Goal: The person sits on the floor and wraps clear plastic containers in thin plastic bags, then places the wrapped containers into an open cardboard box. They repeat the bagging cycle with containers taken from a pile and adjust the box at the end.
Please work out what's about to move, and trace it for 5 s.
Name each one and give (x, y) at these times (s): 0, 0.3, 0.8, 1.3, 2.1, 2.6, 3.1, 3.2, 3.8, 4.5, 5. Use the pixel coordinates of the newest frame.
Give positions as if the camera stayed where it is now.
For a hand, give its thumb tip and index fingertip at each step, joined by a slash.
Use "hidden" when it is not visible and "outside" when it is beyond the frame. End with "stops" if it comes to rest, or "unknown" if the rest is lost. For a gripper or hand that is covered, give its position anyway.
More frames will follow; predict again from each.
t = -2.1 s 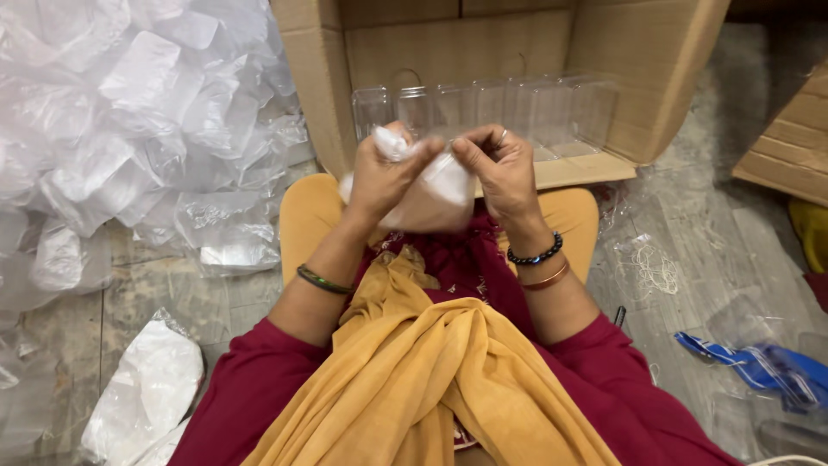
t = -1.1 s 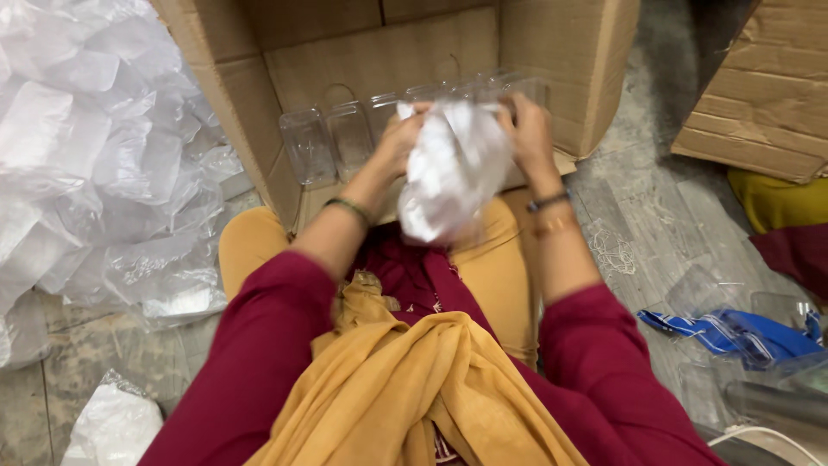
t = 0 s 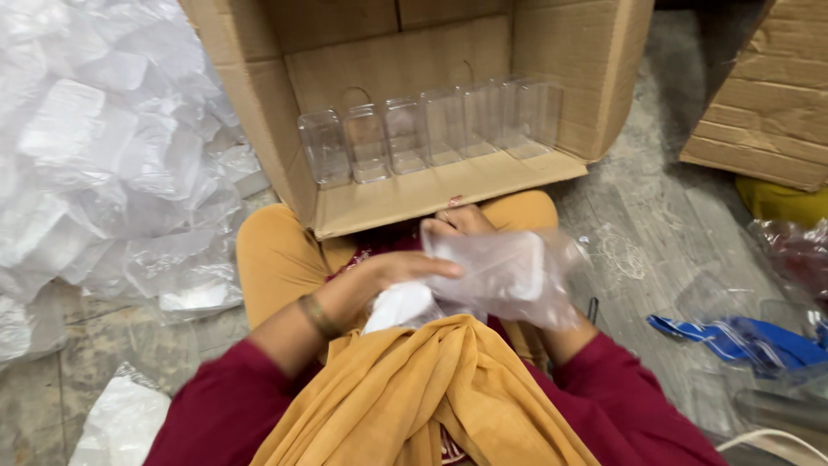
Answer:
bunch of thin white plastic bags: (404, 306) (173, 251) (94, 237) (310, 182) (334, 243) (362, 262) (366, 209) (385, 182) (354, 226) (163, 334) (53, 301)
clear plastic container: (498, 269) (75, 118) (59, 109) hidden hidden hidden hidden hidden hidden hidden hidden
clear plastic container: (537, 116) (525, 113) (419, 147) (401, 137) (401, 137) (401, 137) (401, 137) (413, 140) (372, 176) (87, 246) hidden
thin translucent plastic bag: (511, 274) (82, 115) (59, 109) hidden hidden hidden hidden hidden hidden hidden hidden
thin translucent plastic bag: hidden hidden hidden hidden (347, 206) (379, 243) (400, 178) (409, 153) (376, 181) (94, 246) hidden
left hand: (440, 271)/(458, 284) (81, 157)/(106, 152) (85, 150)/(54, 174) (256, 150)/(244, 121) (323, 190)/(317, 189) (367, 205)/(371, 213) (372, 133)/(379, 127) (378, 101)/(382, 96) (339, 132)/(359, 138) (42, 269)/(98, 257) (27, 213)/outside
right hand: (437, 268)/(436, 244) (507, 107)/(542, 67) (392, 147)/(422, 99) (322, 198)/(317, 176) (371, 174)/(370, 176) (399, 190)/(396, 198) (437, 141)/(439, 128) (439, 104)/(448, 97) (389, 145)/(377, 133) (271, 252)/(292, 247) (357, 139)/(375, 141)

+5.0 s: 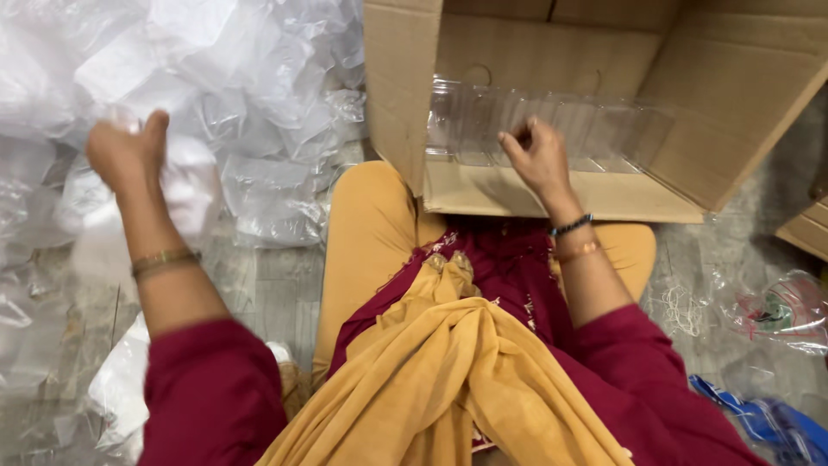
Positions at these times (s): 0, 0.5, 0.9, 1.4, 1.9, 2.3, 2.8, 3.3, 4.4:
bunch of thin white plastic bags: (162, 201) (369, 284) (359, 288) (362, 285) (362, 277) (390, 281) (413, 294) (399, 280) (416, 305)
clear plastic container: (444, 116) (444, 116) (444, 116) (444, 116) (448, 104) (485, 163) (472, 251) (451, 240) (462, 242)
clear plastic container: (480, 124) (477, 127) (503, 115) (490, 138) stops
left hand: (165, 108)/(128, 129) (390, 227)/(386, 228) (386, 224)/(382, 232) (384, 217)/(385, 230) (385, 218)/(385, 230) (434, 234)/(413, 192) (431, 236)/(443, 189) (386, 214)/(435, 190) (459, 253)/(437, 179)
right hand: (500, 133)/(515, 139) (436, 137)/(440, 81) (507, 112)/(528, 59) (454, 111)/(461, 65) (440, 106)/(437, 67) (513, 153)/(530, 130) (482, 216)/(477, 172) (497, 174)/(510, 155) (486, 258)/(498, 207)

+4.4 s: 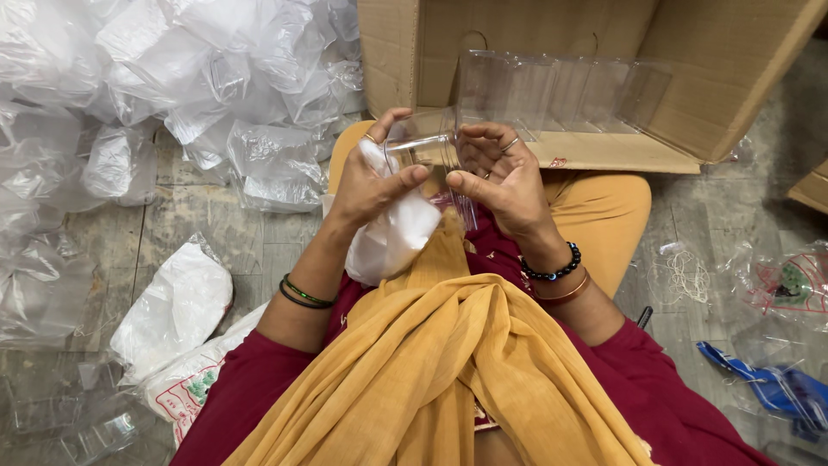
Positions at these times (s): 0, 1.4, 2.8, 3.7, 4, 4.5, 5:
bunch of thin white plastic bags: (392, 230) (341, 252) (330, 266) (335, 265) (335, 264) (332, 264) (338, 251)
clear plastic container: (427, 155) (377, 197) (365, 194) (366, 198) (366, 198) (365, 193) (360, 181)
left hand: (429, 174)/(411, 110) (358, 165)/(398, 183) (381, 235)/(368, 168) (385, 240)/(374, 175) (384, 238)/(373, 173) (391, 234)/(373, 166) (376, 190)/(361, 150)
right hand: (456, 180)/(467, 132) (423, 239)/(388, 175) (397, 231)/(389, 187) (404, 238)/(395, 196) (407, 240)/(394, 196) (400, 232)/(393, 185) (390, 218)/(378, 171)

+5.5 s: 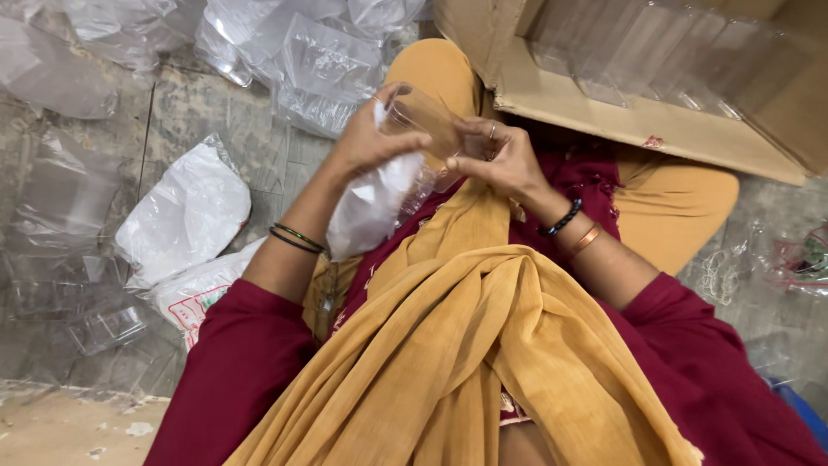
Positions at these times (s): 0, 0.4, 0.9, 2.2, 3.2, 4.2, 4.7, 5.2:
bunch of thin white plastic bags: (373, 201) (372, 209) (345, 198) (364, 240) (398, 196) (534, 118) (510, 136) (503, 146)
clear plastic container: (424, 129) (424, 145) (468, 147) (435, 190) (486, 190) hidden hidden hidden
left hand: (425, 145)/(403, 91) (391, 117)/(410, 123) (463, 222)/(448, 122) (443, 221)/(440, 153) (453, 204)/(491, 137) (576, 50)/(572, 20) (572, 97)/(571, 86) (567, 100)/(544, 94)
right hand: (455, 165)/(455, 124) (443, 189)/(458, 109) (472, 182)/(499, 109) (459, 233)/(452, 172) (507, 222)/(481, 164) (561, 109)/(568, 85) (604, 83)/(587, 90) (587, 93)/(580, 86)

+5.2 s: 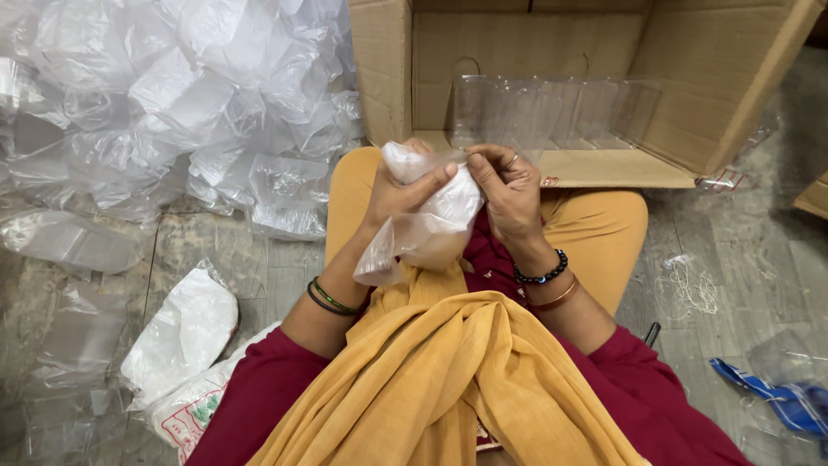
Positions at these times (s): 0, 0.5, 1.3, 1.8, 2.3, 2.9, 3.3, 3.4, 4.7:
bunch of thin white plastic bags: (424, 214) (429, 228) (488, 166) (378, 268) (285, 309) (311, 280) (321, 260) (320, 257) (335, 148)
clear plastic container: (474, 111) (474, 111) (511, 127) (390, 210) (302, 238) (284, 212) (283, 197) (281, 191) (274, 99)
thin translucent plastic bag: (453, 197) (461, 190) (515, 126) (388, 209) (301, 238) (279, 212) (279, 197) (276, 191) (272, 96)
left hand: (458, 166)/(441, 166) (457, 158)/(444, 179) (494, 92)/(506, 93) (353, 203)/(368, 209) (270, 233)/(286, 233) (268, 216)/(282, 233) (279, 194)/(283, 199) (275, 188)/(273, 189) (279, 92)/(285, 104)
right hand: (478, 158)/(472, 154) (491, 160)/(488, 162) (550, 91)/(547, 107) (402, 216)/(395, 211) (313, 191)/(314, 166) (312, 203)/(292, 145) (306, 187)/(322, 115) (297, 184)/(324, 109) (300, 96)/(304, 65)

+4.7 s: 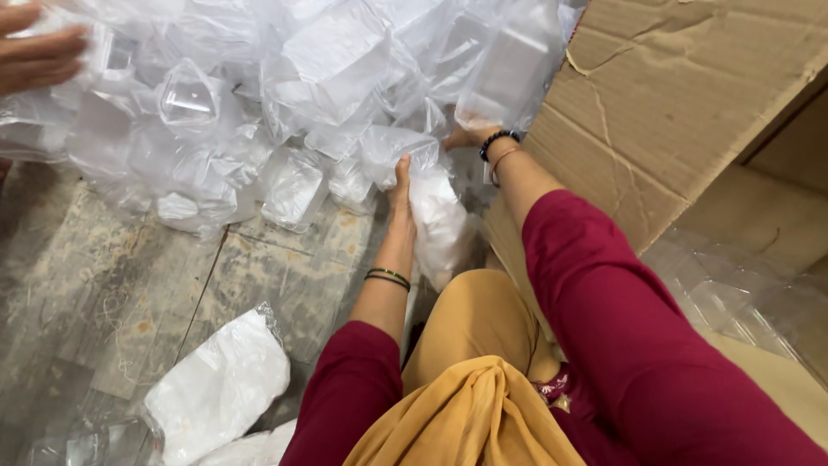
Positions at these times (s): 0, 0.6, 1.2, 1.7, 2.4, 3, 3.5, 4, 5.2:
bunch of thin white plastic bags: (440, 223) (436, 216) (406, 297) (454, 291) (496, 229) (360, 344) (414, 360) (428, 339) (425, 338)
clear plastic container: (395, 150) (408, 136) (413, 150) (413, 150) (413, 150) hidden hidden hidden hidden
thin translucent plastic bag: (395, 150) (408, 136) (412, 153) (412, 153) (412, 153) hidden hidden hidden hidden
large open cardboard box: (731, 188) (731, 188) (731, 188) (731, 188) (817, 191) (746, 308) stops
left hand: (404, 147)/(398, 146) (418, 132)/(408, 154) (424, 239)/(432, 233) (542, 269)/(509, 214) (595, 200)/(600, 142) (388, 282)/(381, 262) (460, 337)/(461, 326) (537, 362)/(510, 338) (475, 288)/(464, 284)
right hand: (423, 154)/(438, 113) (441, 157)/(455, 142) (425, 168)/(439, 171) (610, 347)/(661, 313) (636, 312)/(630, 297) (676, 380)/(709, 361) outside (606, 451)/(640, 463) (644, 431)/(702, 421)

